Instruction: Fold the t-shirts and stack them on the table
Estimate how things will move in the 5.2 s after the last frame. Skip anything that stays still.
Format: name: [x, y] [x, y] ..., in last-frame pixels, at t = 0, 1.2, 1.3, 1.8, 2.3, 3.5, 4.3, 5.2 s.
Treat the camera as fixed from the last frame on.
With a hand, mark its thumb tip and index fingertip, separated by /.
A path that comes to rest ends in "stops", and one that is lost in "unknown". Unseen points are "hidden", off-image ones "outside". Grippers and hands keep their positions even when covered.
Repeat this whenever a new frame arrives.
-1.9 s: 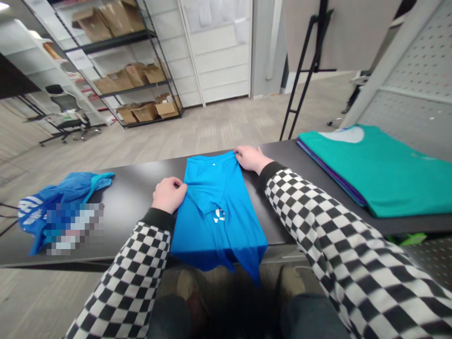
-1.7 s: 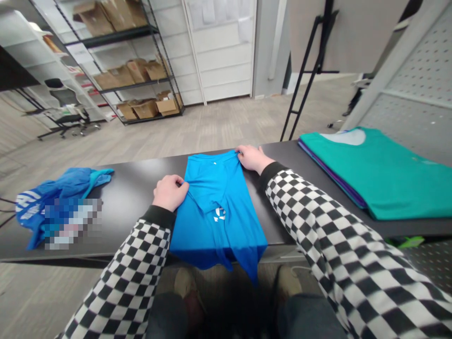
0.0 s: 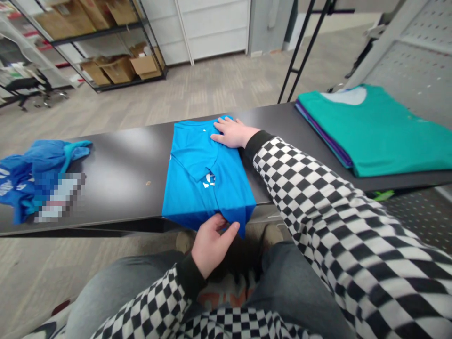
sky blue t-shirt with chest logos: [206, 177] [207, 178] [207, 178] [207, 178] [206, 177] [208, 187] [207, 191] [201, 203]
left hand: [239, 223]/[238, 220] [218, 225]/[216, 239] [216, 226]/[213, 242] [224, 226]/[222, 232] [216, 221]/[213, 234] [188, 222]/[183, 231] [185, 224]/[180, 231] [170, 215]/[173, 222]
right hand: [210, 137]/[212, 127] [210, 137]/[212, 129] [210, 137]/[212, 128] [210, 138]/[212, 128] [210, 137]/[212, 129] [244, 216]/[248, 222] [232, 222]/[235, 220] [236, 213]/[241, 212]

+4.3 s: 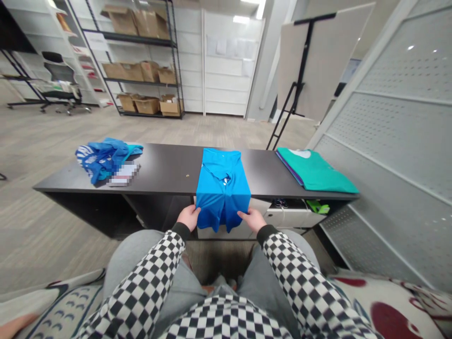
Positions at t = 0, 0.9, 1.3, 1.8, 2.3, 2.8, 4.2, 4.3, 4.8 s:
sky blue t-shirt with chest logos: [223, 188] [223, 190] [222, 190] [221, 189] [221, 202] [223, 212] [223, 182] [223, 177] [222, 177]
left hand: [205, 208]/[200, 213] [205, 192]/[201, 202] [200, 192]/[198, 204] [213, 219]/[209, 215] unknown
right hand: [236, 212]/[237, 214] [245, 196]/[244, 202] [246, 196]/[245, 202] [230, 220]/[231, 213] [227, 235]/[228, 239] [250, 268]/[255, 246] [258, 193]/[255, 195] [257, 175]/[253, 177] [234, 153]/[235, 152]

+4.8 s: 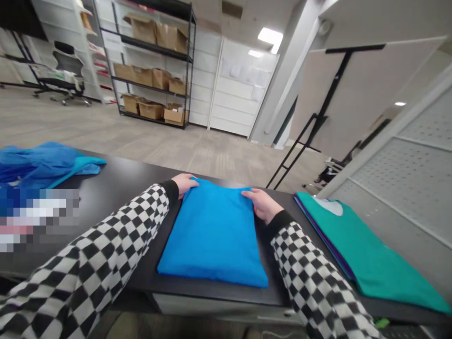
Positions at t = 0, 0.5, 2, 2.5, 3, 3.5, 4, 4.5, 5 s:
sky blue t-shirt with chest logos: [215, 231] [215, 227] [227, 309] [219, 247] [220, 228] [211, 214] [193, 237] [200, 244] [220, 247]
left hand: [205, 186]/[203, 184] [192, 178]/[193, 170] [207, 200]/[200, 195] [205, 192]/[202, 192] [210, 182]/[212, 175] [206, 202]/[203, 189] [143, 258]/[151, 227] outside/[175, 296] [151, 290]/[168, 277]
right hand: [239, 193]/[240, 192] [251, 194]/[252, 187] [283, 224]/[281, 225] [248, 203]/[251, 207] [259, 188]/[257, 184] [296, 236]/[286, 226] [234, 278]/[221, 266] [220, 303]/[212, 263] [267, 313]/[255, 287]

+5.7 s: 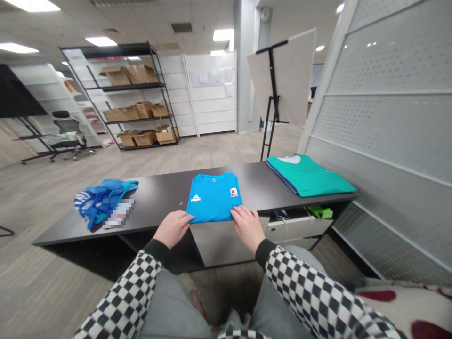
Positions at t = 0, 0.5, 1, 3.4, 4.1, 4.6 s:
sky blue t-shirt with chest logos: [214, 198] [227, 205] [292, 208] [301, 173] stops
royal blue 2024 marathon t-shirt: [102, 197] [102, 197] hidden [106, 194] [154, 153] [194, 185]
left hand: [188, 222]/[194, 220] [196, 200]/[196, 202] [257, 148]/[249, 156] [104, 196]/[99, 198] [123, 101]/[122, 103] [195, 199]/[191, 189]
right hand: [235, 221]/[229, 212] [270, 193]/[262, 192] [331, 139]/[329, 139] unknown

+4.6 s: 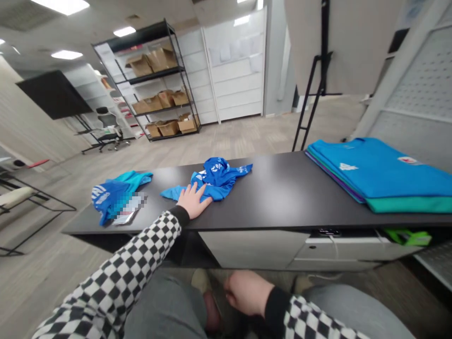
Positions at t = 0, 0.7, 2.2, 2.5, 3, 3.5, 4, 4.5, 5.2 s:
royal blue 2024 marathon t-shirt: [210, 180] [225, 209] [212, 244] [211, 241] [231, 226] [252, 234] [257, 233] [238, 227] [230, 231]
left hand: [209, 198]/[205, 185] [215, 201]/[216, 197] [206, 222]/[209, 215] [196, 225]/[194, 208] [198, 216]/[191, 205] [228, 230]/[220, 232] [239, 227]/[240, 238] [204, 200]/[205, 206] [217, 213]/[211, 211]
right hand: [231, 297]/[233, 298] [238, 202]/[238, 197] [222, 237]/[220, 225] [237, 212]/[252, 215] [257, 187]/[262, 190] [257, 184]/[271, 201] [262, 181]/[261, 196] [264, 184]/[268, 187] [261, 181]/[265, 190]

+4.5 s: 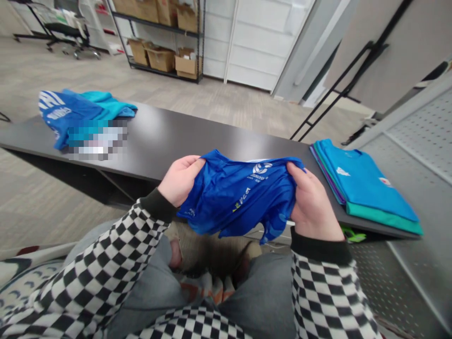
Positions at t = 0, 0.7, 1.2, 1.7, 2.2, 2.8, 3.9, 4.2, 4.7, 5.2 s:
royal blue 2024 marathon t-shirt: [240, 196] [225, 197] [228, 192] [221, 196] [220, 201] [224, 197] [225, 195] [224, 180] [229, 183] [232, 183]
left hand: [211, 158]/[206, 165] [221, 177]/[212, 173] [199, 165]/[199, 160] [185, 156]/[184, 155] [178, 175]/[181, 174] [192, 164]/[182, 169] [182, 155]/[178, 154] [181, 132]/[178, 129] [207, 132]/[205, 134] [216, 129]/[209, 130]
right hand: [286, 161]/[283, 166] [275, 158]/[269, 168] [277, 158]/[267, 166] [267, 182]/[268, 184] [268, 178]/[268, 183] [274, 170]/[277, 184] [269, 175]/[276, 185] [282, 171]/[283, 179] [268, 145]/[271, 148] [270, 145]/[275, 148]

